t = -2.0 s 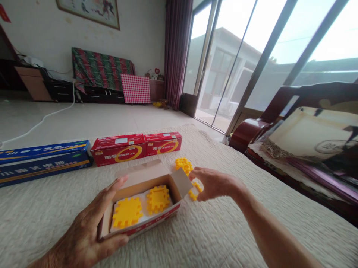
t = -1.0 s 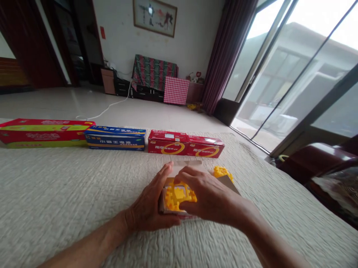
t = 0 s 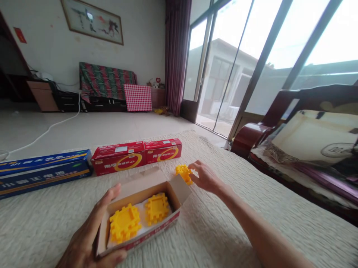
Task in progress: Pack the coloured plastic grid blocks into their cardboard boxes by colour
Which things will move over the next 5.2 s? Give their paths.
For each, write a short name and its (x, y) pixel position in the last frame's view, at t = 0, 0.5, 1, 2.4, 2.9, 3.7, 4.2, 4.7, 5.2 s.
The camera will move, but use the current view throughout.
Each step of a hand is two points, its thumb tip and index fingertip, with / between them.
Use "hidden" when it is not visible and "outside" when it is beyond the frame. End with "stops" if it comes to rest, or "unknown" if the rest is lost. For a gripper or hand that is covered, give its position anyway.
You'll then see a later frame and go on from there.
white and red cardboard box: (141, 217) (141, 216) (141, 217) (140, 217) (140, 217) (135, 219) (127, 218) (139, 215) (141, 216)
yellow hollow frame block: (187, 175) (196, 200) (193, 202) (125, 220) (125, 220) (125, 220) hidden hidden hidden
yellow hollow frame block: hidden hidden hidden (183, 172) (184, 172) (154, 193) (131, 213) (124, 221) (124, 221)
left hand: (121, 237)/(110, 192) (122, 237)/(110, 193) (123, 242)/(110, 193) (121, 236)/(112, 192) (120, 237)/(112, 194) (125, 248)/(113, 194) (126, 256)/(105, 194) (125, 249)/(107, 193) (122, 241)/(108, 193)
right hand: (191, 175)/(188, 170) (199, 191)/(196, 188) (198, 208)/(189, 195) (189, 174)/(182, 166) (186, 174)/(180, 169) (150, 207)/(146, 190) (125, 227)/(112, 214) (176, 161)/(173, 154) (185, 178)/(179, 171)

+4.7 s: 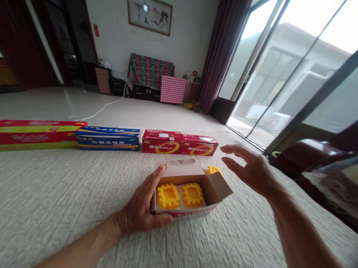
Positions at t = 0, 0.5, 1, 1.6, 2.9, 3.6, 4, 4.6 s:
yellow window grid block: hidden (219, 172) (220, 165) (198, 196) stops
yellow solid square block: hidden hidden hidden (224, 175) (210, 167) (170, 194) stops
yellow solid square block: hidden hidden hidden hidden (227, 177) (219, 175) (217, 174) (226, 160)
left hand: (170, 217)/(163, 169) (167, 210)/(161, 169) (168, 213)/(164, 170) (169, 213)/(164, 170) (170, 215)/(164, 170) (170, 217)/(164, 170) (168, 211)/(162, 169) (168, 212)/(163, 170)
right hand: (223, 159)/(220, 153) (219, 178)/(213, 169) (224, 175)/(217, 162) (218, 183)/(209, 171) (216, 179)/(210, 165) (212, 166)/(207, 160) (224, 178)/(214, 167) (227, 167)/(223, 158)

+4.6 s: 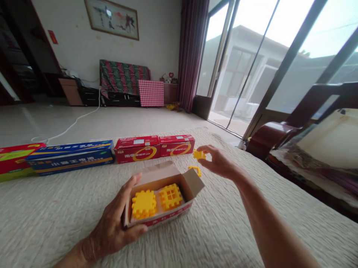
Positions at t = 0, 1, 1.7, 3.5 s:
white and red cardboard box: (159, 199) (160, 199) (160, 198) (149, 224)
yellow solid square block: (199, 155) (170, 194) stops
yellow hollow frame block: (195, 171) (195, 171) (198, 167) (136, 209)
left hand: (143, 221)/(133, 179) (143, 221)/(133, 179) (144, 220)/(134, 179) (107, 204)/(123, 193)
right hand: (200, 161)/(195, 153) (202, 162)/(190, 155) (198, 170)/(193, 165) (186, 198)/(171, 187)

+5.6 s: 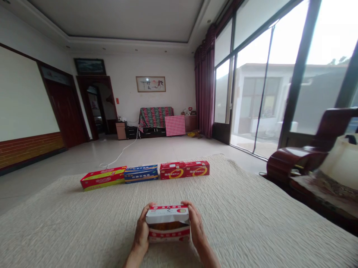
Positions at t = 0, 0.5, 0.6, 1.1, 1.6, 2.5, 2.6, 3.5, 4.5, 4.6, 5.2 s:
white and red cardboard box: (168, 223) (168, 221) (168, 221) (169, 220) (168, 220) (166, 224) (166, 225) (170, 226) (173, 231) (172, 232) (170, 234)
right hand: (189, 205)/(182, 204) (181, 212)/(180, 204) (182, 212)/(181, 205) (181, 211)/(181, 204) (180, 213)/(180, 204) (176, 223)/(172, 218) (174, 226)/(170, 222) (186, 226)/(181, 206) (191, 204)/(191, 205) (191, 205)/(191, 206) (178, 230)/(182, 209)

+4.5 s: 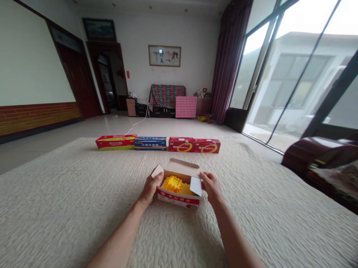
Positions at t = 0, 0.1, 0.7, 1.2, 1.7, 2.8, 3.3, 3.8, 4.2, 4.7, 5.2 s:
white and red cardboard box: (179, 190) (179, 191) (176, 192) (178, 189) (178, 191) (155, 157) (159, 158) (160, 156) (159, 155) (159, 153) (168, 149)
left hand: (162, 172)/(161, 164) (161, 172)/(157, 163) (159, 174)/(161, 172) (160, 178)/(165, 168) (159, 185)/(168, 173) (140, 166)/(143, 152) (143, 165)/(146, 153) (143, 162)/(143, 152) (141, 161)/(142, 151) (142, 160)/(142, 151) (152, 152)/(155, 140)
right hand: (200, 171)/(198, 173) (200, 171)/(199, 174) (185, 189)/(190, 174) (203, 180)/(202, 166) (197, 182)/(193, 174) (170, 168)/(172, 155) (170, 164)/(173, 159) (172, 162)/(174, 158) (170, 162)/(174, 157) (171, 161)/(174, 157) (179, 154)/(182, 152)

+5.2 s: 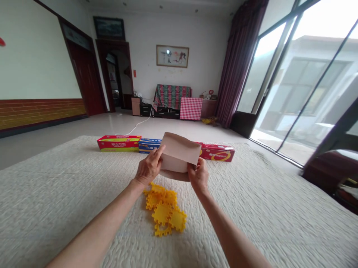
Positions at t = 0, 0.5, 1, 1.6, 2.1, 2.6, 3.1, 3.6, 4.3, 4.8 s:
white and red cardboard box: (178, 157) (216, 196) (229, 198) (222, 196) (221, 198) (222, 198) (221, 198) (220, 199) (289, 188) (295, 187)
left hand: (160, 160)/(165, 146) (193, 186)/(195, 171) (198, 173)/(194, 165) (204, 184)/(198, 171) (197, 188)/(200, 174) (197, 179)/(201, 176) (205, 182)/(201, 175) (205, 186)/(204, 177) (207, 185)/(205, 176) (212, 160)/(213, 153)
right hand: (191, 164)/(194, 161) (237, 191)/(235, 190) (266, 184)/(259, 181) (245, 196)/(244, 175) (241, 199)/(236, 190) (240, 199)/(236, 193) (239, 199)/(236, 194) (246, 215)/(238, 197) (307, 197)/(308, 190) (273, 177)/(272, 165)

